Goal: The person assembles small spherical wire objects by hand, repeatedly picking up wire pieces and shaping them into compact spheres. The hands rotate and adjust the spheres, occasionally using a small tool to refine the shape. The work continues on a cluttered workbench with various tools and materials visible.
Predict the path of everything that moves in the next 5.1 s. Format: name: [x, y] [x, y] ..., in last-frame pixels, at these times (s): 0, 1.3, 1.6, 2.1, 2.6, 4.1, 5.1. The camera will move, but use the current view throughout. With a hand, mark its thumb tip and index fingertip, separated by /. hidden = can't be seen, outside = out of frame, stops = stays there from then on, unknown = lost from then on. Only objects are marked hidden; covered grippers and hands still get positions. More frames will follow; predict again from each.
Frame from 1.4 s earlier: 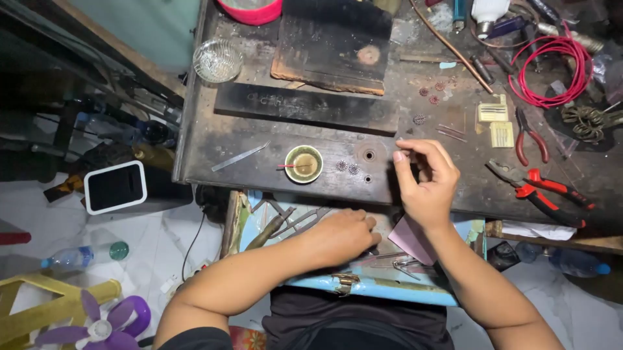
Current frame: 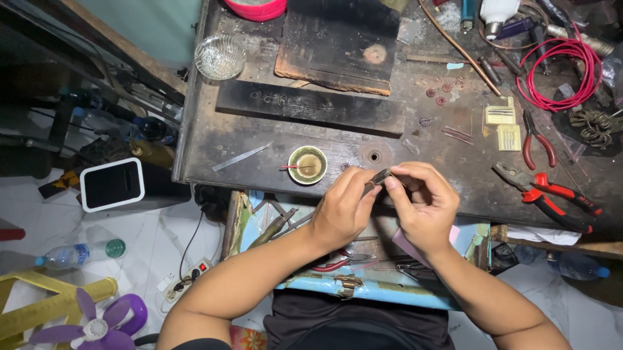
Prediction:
small dark-jawed pliers: [376, 181] [374, 186] [373, 188] [370, 187] [370, 188] [370, 196] [360, 213]
small bent copper wire piece: [388, 172] [385, 180] [383, 182] [380, 182] [380, 184] [379, 193] hidden
left hand: [379, 187]/[380, 176] [380, 191]/[382, 180] [380, 194]/[382, 183] [378, 195]/[375, 186] [378, 194]/[378, 184] [382, 199]/[380, 190] [385, 223]/[362, 217]
right hand: [389, 177]/[394, 171] [389, 185]/[394, 185] [387, 187]/[391, 188] [382, 186]/[388, 187] [383, 187]/[389, 189] [380, 194]/[385, 198] [371, 216]/[377, 218]

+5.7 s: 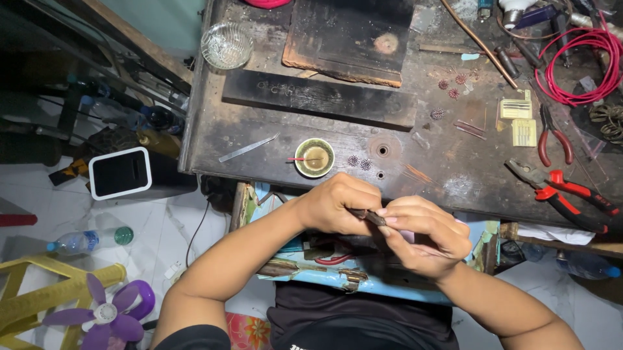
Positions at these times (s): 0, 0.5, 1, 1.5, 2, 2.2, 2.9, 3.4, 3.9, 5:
small dark-jawed pliers: [366, 215] [365, 208] [367, 205] [365, 210] [366, 205] [366, 204] [365, 207] [369, 199] [383, 243] [360, 238]
small bent copper wire piece: hidden [384, 209] [386, 203] [383, 208] [384, 202] [384, 200] [381, 204] [384, 194] [414, 160] [379, 170]
left hand: [385, 227]/[372, 221] [392, 217]/[384, 218] [389, 213]/[383, 214] [390, 217]/[383, 219] [389, 211]/[385, 214] [390, 211]/[384, 213] [386, 212]/[378, 219] [392, 203]/[385, 218] [374, 244]/[378, 237] [368, 166]/[372, 166]
right hand: [380, 223]/[386, 223] [388, 213]/[392, 215] [388, 207]/[393, 209] [384, 210]/[390, 214] [386, 204]/[393, 208] [386, 201]/[393, 206] [381, 205]/[389, 208] [389, 194]/[394, 197] [420, 162]/[431, 166] [385, 175]/[399, 150]

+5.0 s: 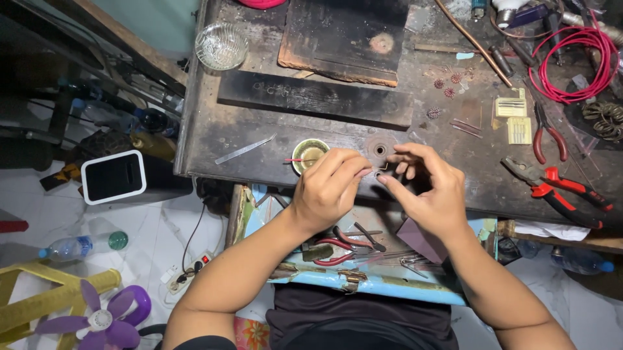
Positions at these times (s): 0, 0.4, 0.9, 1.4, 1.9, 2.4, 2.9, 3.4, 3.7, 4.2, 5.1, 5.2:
right hand: [384, 174]/[398, 149] [374, 172]/[375, 155] [372, 165]/[369, 153] [388, 177]/[390, 160] [386, 181]/[390, 166] [387, 181]/[392, 166] [386, 181]/[391, 168] [384, 182]/[389, 169] [390, 178]/[391, 168] [387, 182]/[392, 168] [391, 178]/[394, 168] [391, 177]/[394, 168]

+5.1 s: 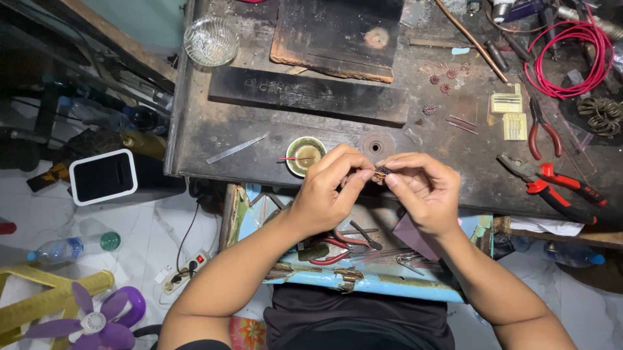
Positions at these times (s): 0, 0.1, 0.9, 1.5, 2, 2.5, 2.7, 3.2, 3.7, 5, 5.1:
small dark-jawed pliers: [357, 238] [357, 238] [372, 247] [385, 176] [381, 172] stops
small bent copper wire piece: [379, 176] [379, 176] [406, 156] [407, 168] [397, 170] stops
small dark wire sphere: [384, 170] [384, 170] [413, 152] [414, 163] [402, 165] [402, 166] [402, 166] [402, 167] [403, 167] [398, 164] [398, 164]
left hand: [368, 168]/[371, 170] [368, 168]/[371, 170] [366, 234]/[370, 229] [385, 186]/[392, 166] [381, 181]/[387, 161] [381, 182]/[388, 161] [382, 182]/[388, 161] [382, 182]/[389, 161] [382, 182]/[388, 161] [378, 180]/[384, 167] [378, 180]/[385, 169]
right hand: [387, 176]/[390, 166] [387, 175]/[390, 165] [414, 159]/[420, 150] [414, 172]/[423, 163] [404, 172]/[413, 165] [404, 172]/[413, 165] [403, 174]/[413, 165] [403, 174]/[414, 167] [404, 174]/[414, 167] [401, 171]/[409, 163] [401, 171]/[410, 163]

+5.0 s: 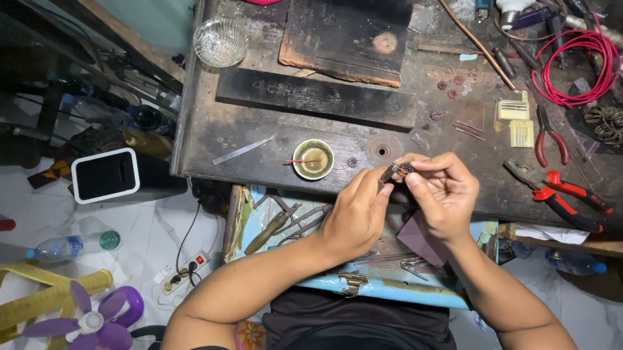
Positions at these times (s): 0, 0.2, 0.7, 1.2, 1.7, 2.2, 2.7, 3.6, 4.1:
small dark-jawed pliers: [386, 175] [386, 175] [385, 178] [357, 172] [355, 168] [374, 193] [377, 208] [371, 223] [378, 211]
small bent copper wire piece: [401, 173] [401, 173] [401, 174] [387, 164] [392, 175] [397, 187] [406, 206] [401, 224] [403, 212]
small dark wire sphere: [407, 168] [407, 168] [405, 171] [392, 160] [380, 167] stops
left hand: [387, 184]/[394, 172] [388, 184]/[394, 173] [386, 187]/[390, 174] [370, 181]/[367, 177] [358, 180]/[360, 175] [374, 195]/[378, 197] [386, 205]/[382, 212] [388, 232]/[384, 224] [392, 215]/[386, 224]
right hand: [410, 175]/[418, 168] [410, 175]/[418, 168] [408, 177]/[415, 169] [383, 170]/[393, 151] [377, 175]/[382, 161] [392, 191]/[402, 180] [394, 208]/[411, 202] [388, 228]/[403, 217] [400, 219]/[418, 206]

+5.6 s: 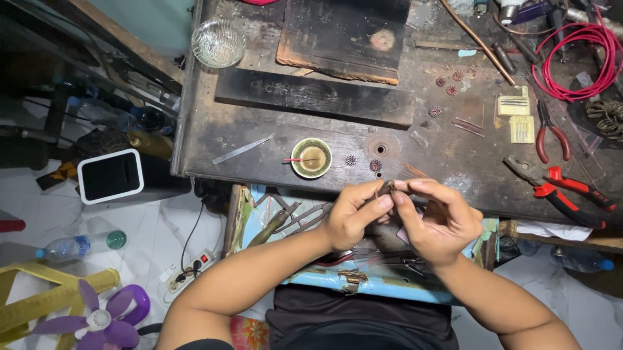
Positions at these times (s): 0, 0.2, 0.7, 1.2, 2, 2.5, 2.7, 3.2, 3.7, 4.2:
right hand: [395, 193]/[414, 187] [388, 192]/[405, 189] [389, 193]/[402, 192] [390, 195]/[401, 195] [391, 194]/[401, 195] [391, 194]/[401, 193] [391, 195]/[407, 187] [390, 194]/[401, 193] [390, 195]/[403, 190] [390, 190]/[402, 187]

